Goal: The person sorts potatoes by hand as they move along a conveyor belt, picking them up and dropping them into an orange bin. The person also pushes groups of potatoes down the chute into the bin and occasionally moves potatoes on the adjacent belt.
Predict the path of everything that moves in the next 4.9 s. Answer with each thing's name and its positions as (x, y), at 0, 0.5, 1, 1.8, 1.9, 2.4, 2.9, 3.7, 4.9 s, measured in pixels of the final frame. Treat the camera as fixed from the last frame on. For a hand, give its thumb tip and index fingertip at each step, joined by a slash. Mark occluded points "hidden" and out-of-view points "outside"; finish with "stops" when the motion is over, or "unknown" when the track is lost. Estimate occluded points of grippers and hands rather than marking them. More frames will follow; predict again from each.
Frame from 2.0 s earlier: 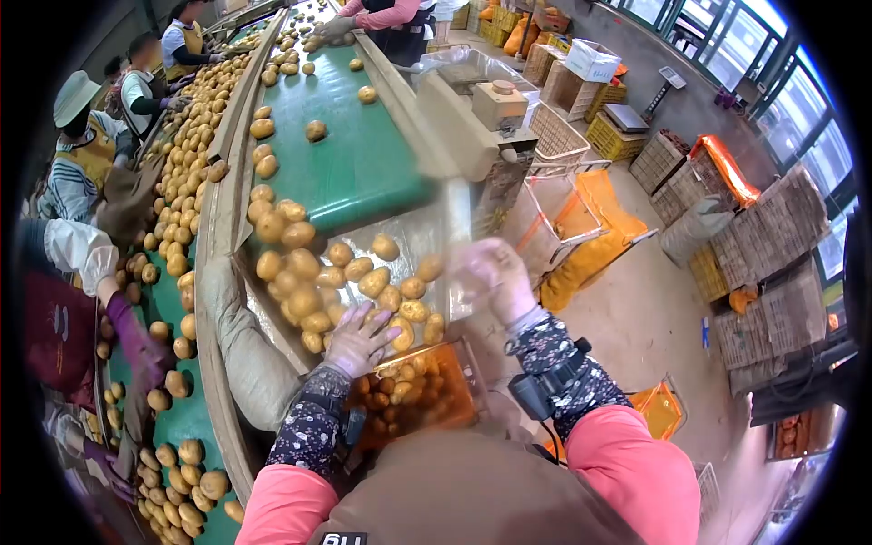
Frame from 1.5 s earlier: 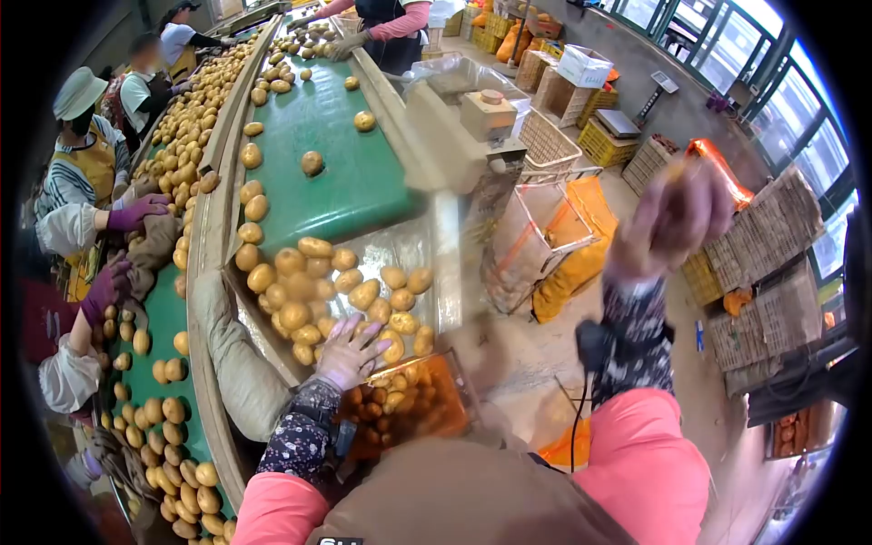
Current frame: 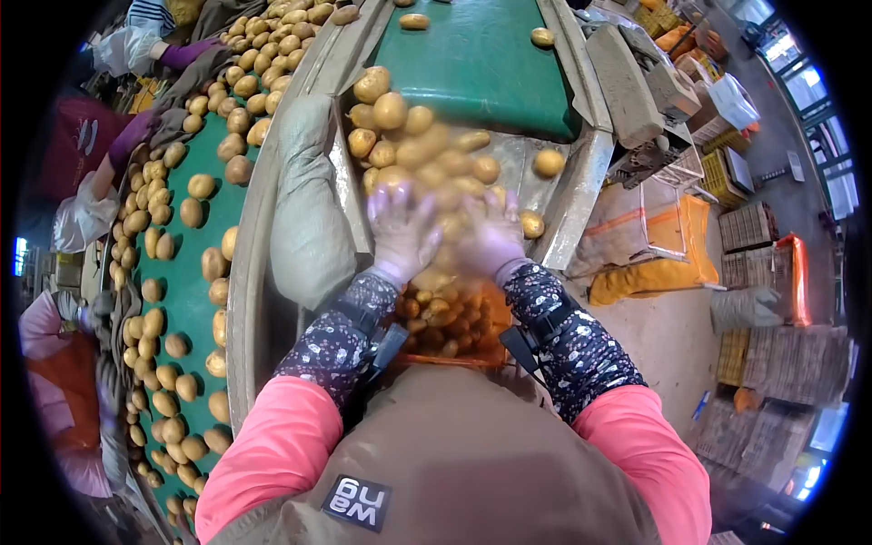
round yellow potato: (542, 37) (542, 37) (542, 37) (496, 200) (502, 191) (513, 193) (509, 166) (778, 209) hidden
left hand: (437, 229)/(433, 195) (432, 239)/(440, 215) (437, 221)/(429, 183) (443, 233)/(437, 195) (445, 241)/(446, 204) (461, 256)/(482, 236) (468, 247)/(477, 235) (463, 244)/(482, 228) (443, 262)/(448, 227)
right hand: (466, 237)/(469, 197) (484, 218)/(494, 172) (453, 256)/(463, 223) (476, 200)/(482, 183) (493, 183)/(494, 170) (489, 199)/(476, 183) (499, 207)/(478, 171) (756, 211)/(785, 199) (435, 207)/(429, 171)

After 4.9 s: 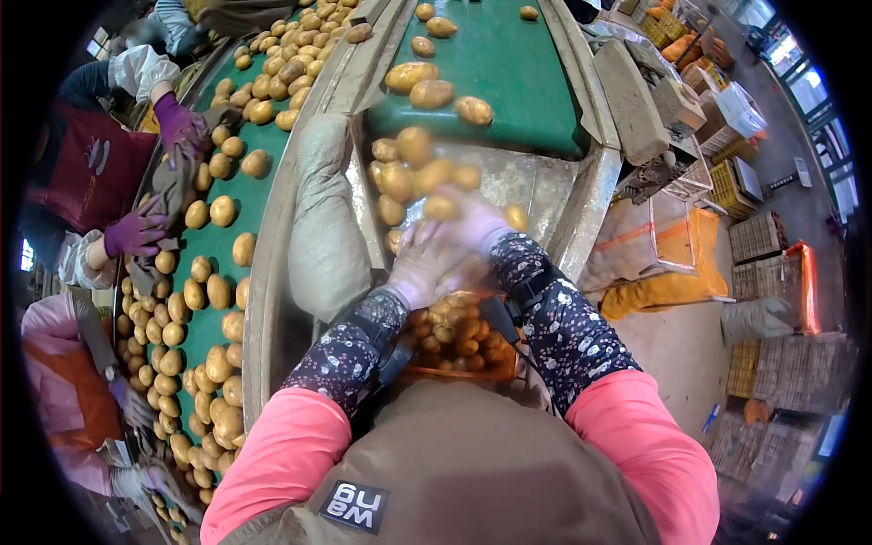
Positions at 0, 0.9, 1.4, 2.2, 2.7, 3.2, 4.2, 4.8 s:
oval yellow potato: (441, 207) (457, 224) (499, 229) hidden hidden hidden hidden hidden
round tan potato: hidden hidden hidden hidden hidden (449, 228) (494, 230) (498, 219)
left hand: (455, 281)/(460, 247) (460, 296)/(469, 271) (475, 274)/(496, 258) (464, 283)/(481, 265) (450, 236)/(430, 196) (448, 243)/(439, 203) (477, 279)/(478, 273) (456, 241)/(452, 204)
right hand: (448, 228)/(442, 192) (455, 250)/(454, 209) (512, 218)/(500, 199) (575, 234)/(579, 194) (485, 280)/(488, 241) (443, 260)/(455, 205) (501, 233)/(481, 218) (489, 217)/(486, 205)

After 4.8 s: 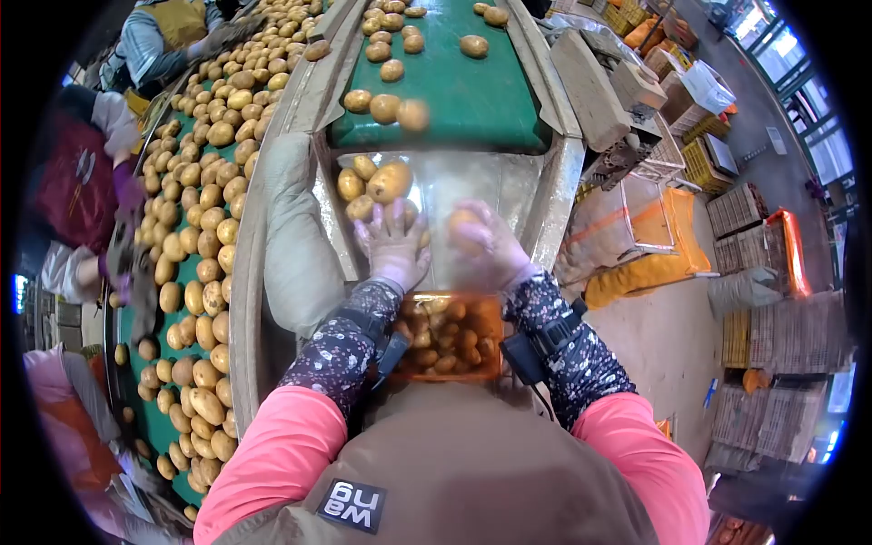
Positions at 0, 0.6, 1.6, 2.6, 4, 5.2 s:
pair of yellow potatoes: hidden (422, 176) (613, 269) hidden hidden hidden
left hand: (428, 253)/(421, 216) (430, 294)/(439, 270) (455, 288)/(474, 272) (445, 290)/(447, 259) (444, 322)/(459, 295) (448, 321)/(468, 301)
right hand: (456, 227)/(453, 215) (407, 216)/(393, 198) (612, 261)/(605, 256) (452, 297)/(452, 272) (488, 265)/(492, 245) (471, 242)/(473, 228)

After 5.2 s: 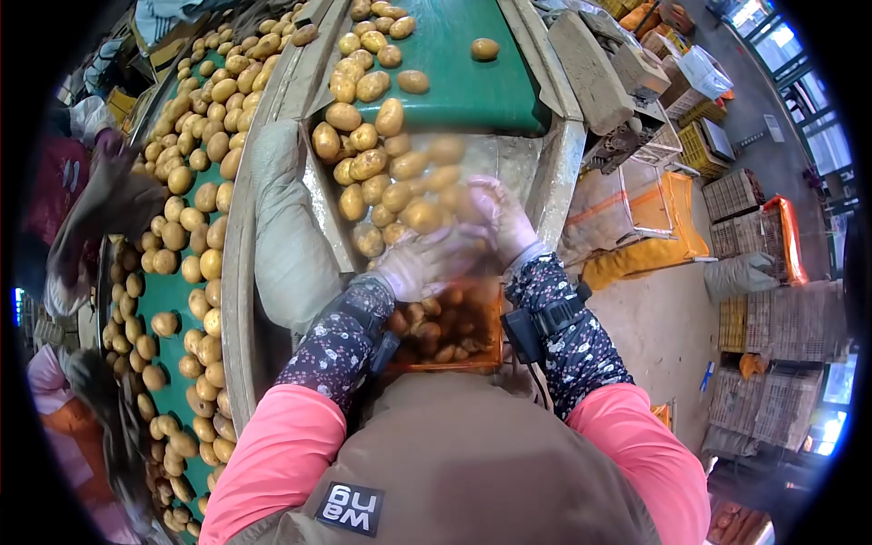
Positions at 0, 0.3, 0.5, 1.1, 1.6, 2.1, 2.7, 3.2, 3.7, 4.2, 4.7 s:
brown potato: (470, 207) (473, 215) (475, 215) hidden hidden (805, 97) hidden hidden hidden hidden hidden
left hand: (445, 287)/(466, 265) (444, 286)/(464, 265) (444, 287)/(464, 265) (436, 286)/(449, 268) (444, 267)/(454, 246) (440, 258)/(451, 237) (438, 262)/(438, 233) (434, 247)/(430, 211) (420, 218)/(405, 174) (429, 219)/(419, 184) (432, 251)/(436, 224)
right hand: (469, 196)/(471, 184) (466, 198)/(466, 187) (474, 183)/(468, 185) (406, 177)/(402, 162) (430, 184)/(431, 159) unknown

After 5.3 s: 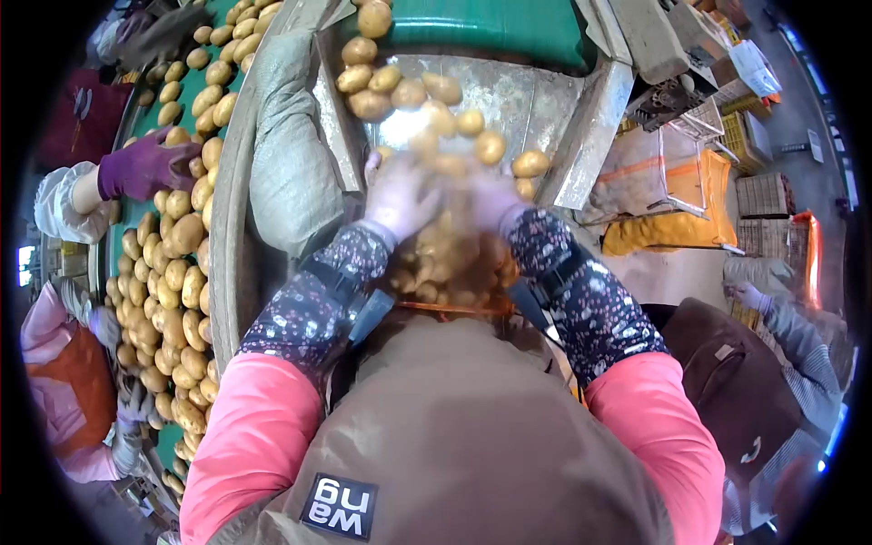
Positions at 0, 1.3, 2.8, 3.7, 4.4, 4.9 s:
orange mesh bag on a metal frame: hidden hidden (570, 437) (583, 390) (527, 277) (475, 269)
left hand: (436, 196)/(432, 168) (440, 220)/(451, 191) (471, 210)/(502, 200) (473, 208)/(503, 191) (469, 222)/(499, 203) (488, 228)/(518, 215)
right hand: (453, 216)/(448, 186) (482, 220)/(482, 195) (537, 444)/(575, 439) (601, 396)/(601, 404) (415, 252)/(428, 267) (358, 276)/(355, 262)

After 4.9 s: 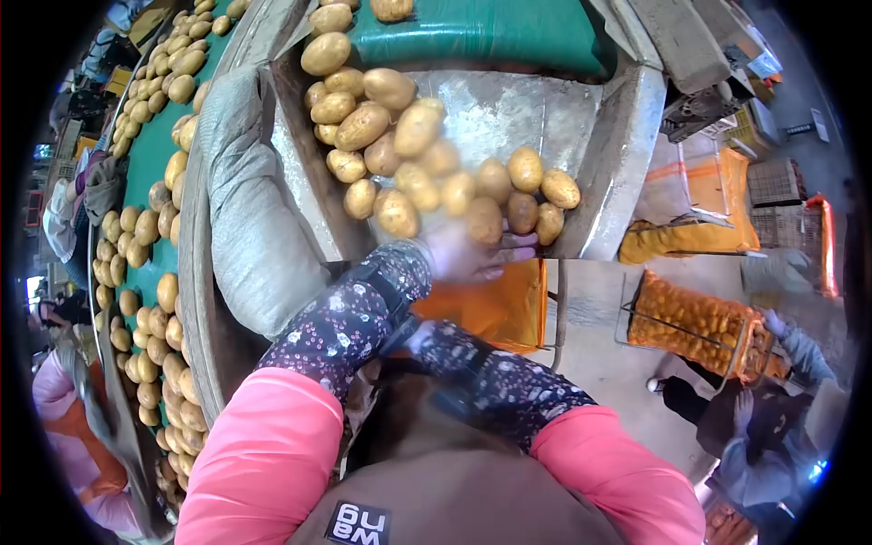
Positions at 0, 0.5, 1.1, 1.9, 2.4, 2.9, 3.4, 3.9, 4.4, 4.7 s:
orange mesh bag on a metal frame: (488, 307) (478, 294) (450, 325) stops
large yellow potato: hidden hidden hidden hidden hidden hidden (391, 125) (361, 102) hidden hidden
left hand: (498, 269)/(530, 251) (494, 264)/(524, 244) (426, 206)/(418, 160) (449, 230)/(441, 184) (450, 230)/(445, 183) (450, 240)/(448, 194) (453, 269)/(460, 227) (457, 227)/(451, 178) (445, 240)/(436, 191) (441, 242)/(449, 197)
right hand: (364, 323)/(359, 308) (552, 306)/(548, 304) (475, 266)/(485, 211) (461, 217)/(468, 152) (477, 231)/(467, 181) (373, 149)/(356, 124) (387, 123)/(384, 115) (376, 100)/(370, 107) (466, 192)/(465, 148) (457, 176)/(454, 127)

